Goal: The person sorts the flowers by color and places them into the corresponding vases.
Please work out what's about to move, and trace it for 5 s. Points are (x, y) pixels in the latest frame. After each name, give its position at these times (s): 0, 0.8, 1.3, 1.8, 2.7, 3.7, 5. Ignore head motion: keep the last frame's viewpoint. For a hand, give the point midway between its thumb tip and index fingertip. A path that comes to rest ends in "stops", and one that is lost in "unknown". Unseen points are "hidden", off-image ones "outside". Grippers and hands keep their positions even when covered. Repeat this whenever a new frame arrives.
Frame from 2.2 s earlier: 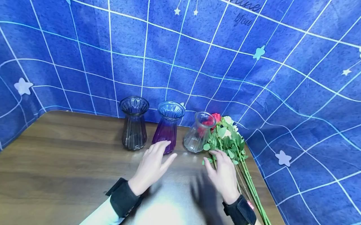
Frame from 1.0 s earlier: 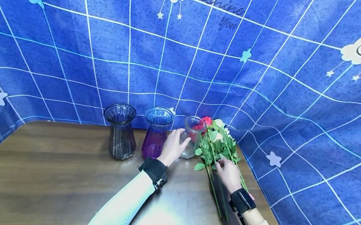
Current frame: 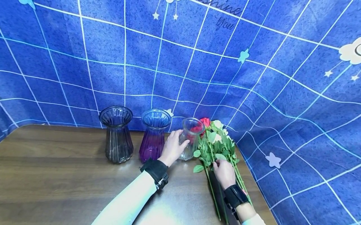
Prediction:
red rose with tight bloom: (213, 155) (212, 154) (213, 152) (223, 144) (244, 106) (241, 74) (225, 83)
right hand: (211, 162) (210, 162) (211, 160) (219, 153) (234, 117) (231, 85) (214, 95)

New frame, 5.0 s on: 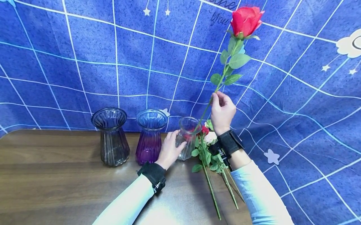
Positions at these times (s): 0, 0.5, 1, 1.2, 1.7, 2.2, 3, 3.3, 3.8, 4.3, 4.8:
red rose with tight bloom: (221, 81) (213, 96) (207, 105) (206, 107) stops
right hand: (210, 93) (202, 106) (197, 116) (196, 119) (196, 120) (202, 126) (209, 154) (207, 164) (204, 167) stops

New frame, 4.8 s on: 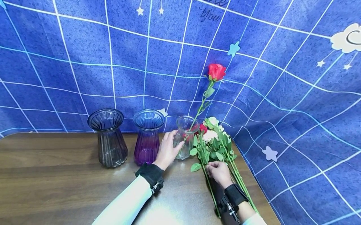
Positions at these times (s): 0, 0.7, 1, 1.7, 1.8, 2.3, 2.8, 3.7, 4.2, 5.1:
red carnation: (206, 161) (219, 149) (224, 137) (226, 111) (226, 108) (228, 90) (226, 75) (219, 75) (216, 84) (206, 104)
right hand: (203, 166) (214, 155) (219, 145) (218, 117) (219, 114) (218, 97) (215, 82) (209, 83) (206, 92) (197, 111)

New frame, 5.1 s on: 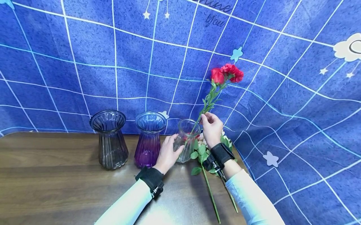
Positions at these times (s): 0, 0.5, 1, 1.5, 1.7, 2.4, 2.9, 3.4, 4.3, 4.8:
red carnation: (208, 108) (206, 113) (206, 115) (208, 115) (211, 118) stops
right hand: (199, 114) (193, 120) (196, 120) (199, 123) (200, 126) (204, 145) (203, 157) (201, 166) stops

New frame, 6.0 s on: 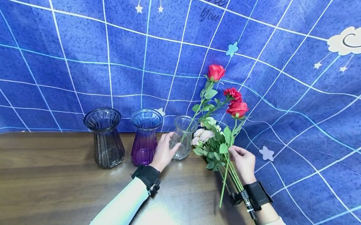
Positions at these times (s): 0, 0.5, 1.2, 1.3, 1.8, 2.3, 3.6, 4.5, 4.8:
red rose with open bloom: (230, 146) (255, 127) (244, 87) (242, 83) (226, 74) (215, 79) (204, 96) (195, 110) (194, 113)
right hand: (226, 148) (250, 128) (239, 89) (236, 85) (221, 78) (211, 82) (200, 98) (190, 114) (189, 115)

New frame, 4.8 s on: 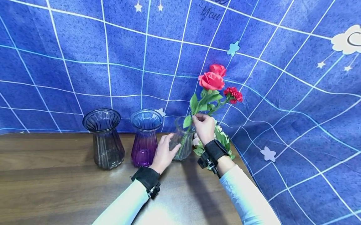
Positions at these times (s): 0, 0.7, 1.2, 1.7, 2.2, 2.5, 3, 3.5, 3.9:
left hand: (174, 139) (173, 140) (172, 142) (162, 143) (141, 140) (137, 137) (137, 134) stops
right hand: (189, 116) (195, 119) (206, 128) (216, 136) (227, 150) (228, 158) (222, 165) (219, 166) (217, 165)

